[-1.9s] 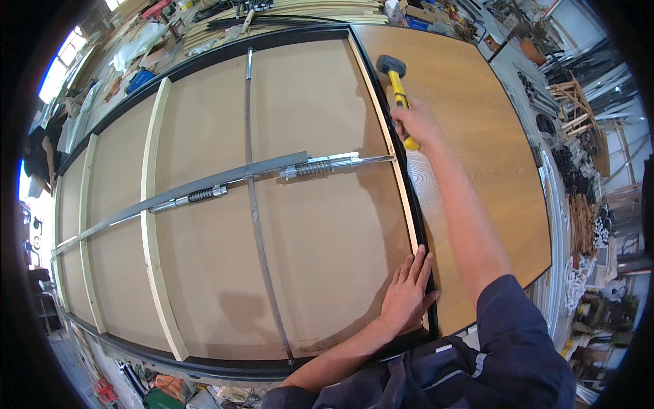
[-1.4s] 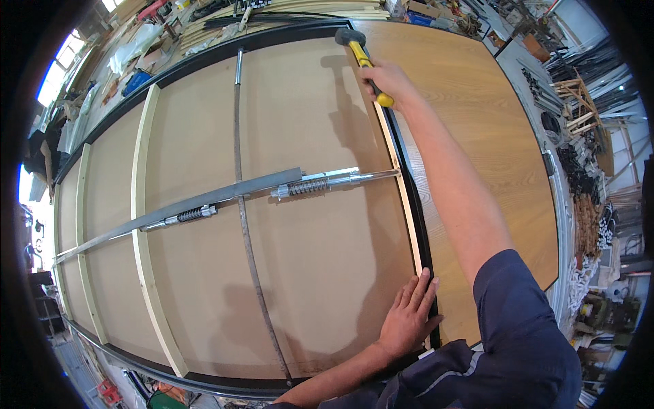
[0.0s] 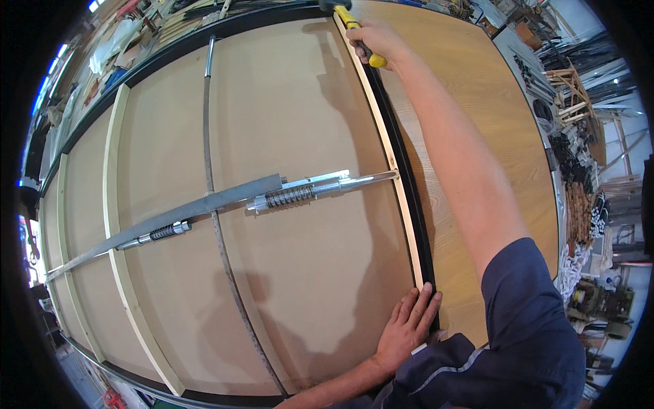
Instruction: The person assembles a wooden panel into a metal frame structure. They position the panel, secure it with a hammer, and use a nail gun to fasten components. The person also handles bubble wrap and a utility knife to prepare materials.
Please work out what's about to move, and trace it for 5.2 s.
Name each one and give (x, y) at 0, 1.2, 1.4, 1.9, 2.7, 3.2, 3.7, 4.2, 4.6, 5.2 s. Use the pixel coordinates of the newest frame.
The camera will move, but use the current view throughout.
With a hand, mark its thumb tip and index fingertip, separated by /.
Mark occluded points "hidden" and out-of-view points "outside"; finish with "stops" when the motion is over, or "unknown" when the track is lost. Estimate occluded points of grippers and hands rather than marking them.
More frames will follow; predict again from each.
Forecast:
yellow-handled rubber mallet: (350, 22) (470, 272) (475, 337) (419, 395) (423, 390) (412, 390) (426, 389) (425, 402) (432, 381) (385, 395)
left hand: (438, 332)/(437, 294) (434, 314)/(431, 280) (429, 312)/(429, 280) (426, 315)/(426, 272) (433, 317)/(433, 269) (428, 312)/(429, 268) (429, 315)/(429, 270) (430, 313)/(430, 264) (431, 312)/(432, 263) (425, 307)/(426, 265)
right hand: (343, 37)/(346, 39) (474, 349)/(482, 300) (475, 393)/(485, 353) outside/(432, 401) outside/(426, 397) outside/(423, 395) outside/(424, 398) outside outside/(426, 392) outside/(394, 403)

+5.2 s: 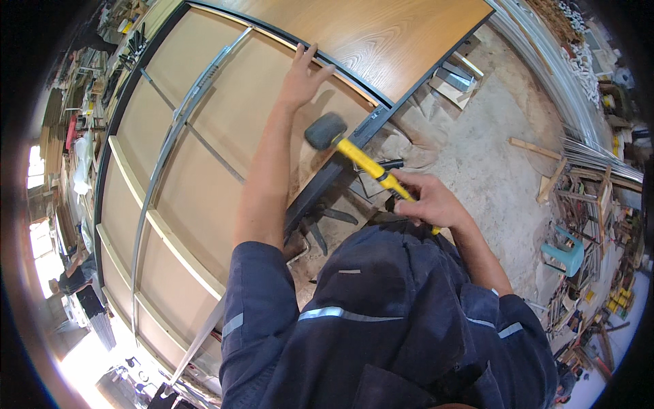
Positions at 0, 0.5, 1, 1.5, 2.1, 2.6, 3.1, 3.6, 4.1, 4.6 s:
yellow-handled rubber mallet: (360, 158) (304, 170) (301, 162) (275, 167) (284, 160) (449, 167) (442, 14) (439, 4) stops
left hand: (333, 67)/(314, 47) (254, 134)/(253, 128) (310, 120)/(298, 111) (274, 181)/(256, 172) (294, 167)/(290, 177) (459, 179)/(456, 183) (407, 301)/(405, 304) (427, 297)/(430, 296) (384, 326)/(387, 322) (411, 326)/(417, 321)
right hand: (398, 208)/(390, 175) (320, 220)/(313, 194) (451, 247)/(451, 250) (457, 274)/(455, 274) (498, 244)/(496, 238) (463, 222)/(456, 209) (459, 33)/(460, 37) (394, 108)/(385, 104) (370, 256)/(364, 249) (297, 312)/(298, 309)

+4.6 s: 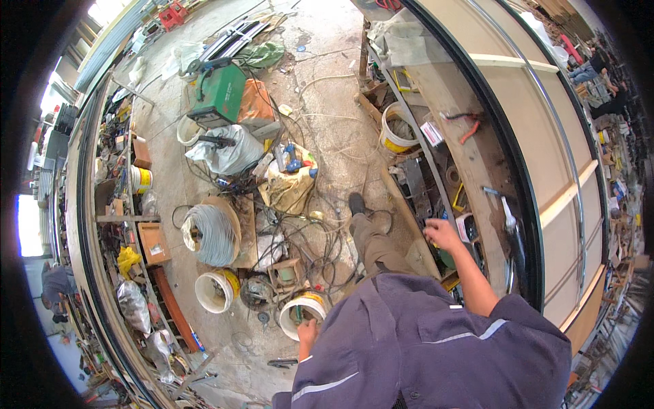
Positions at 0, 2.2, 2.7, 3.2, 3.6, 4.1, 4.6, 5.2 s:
blue pneumatic nail gun: (289, 158) (288, 161) (283, 157) (279, 163) (340, 153) (458, 281) outside outside
left hand: (312, 320)/(313, 326) (290, 169)/(293, 173) (281, 168)/(280, 176) (274, 185)/(257, 189) (318, 161)/(306, 159) (445, 245)/(441, 245) (540, 347)/(539, 345) (547, 323)/(546, 320)

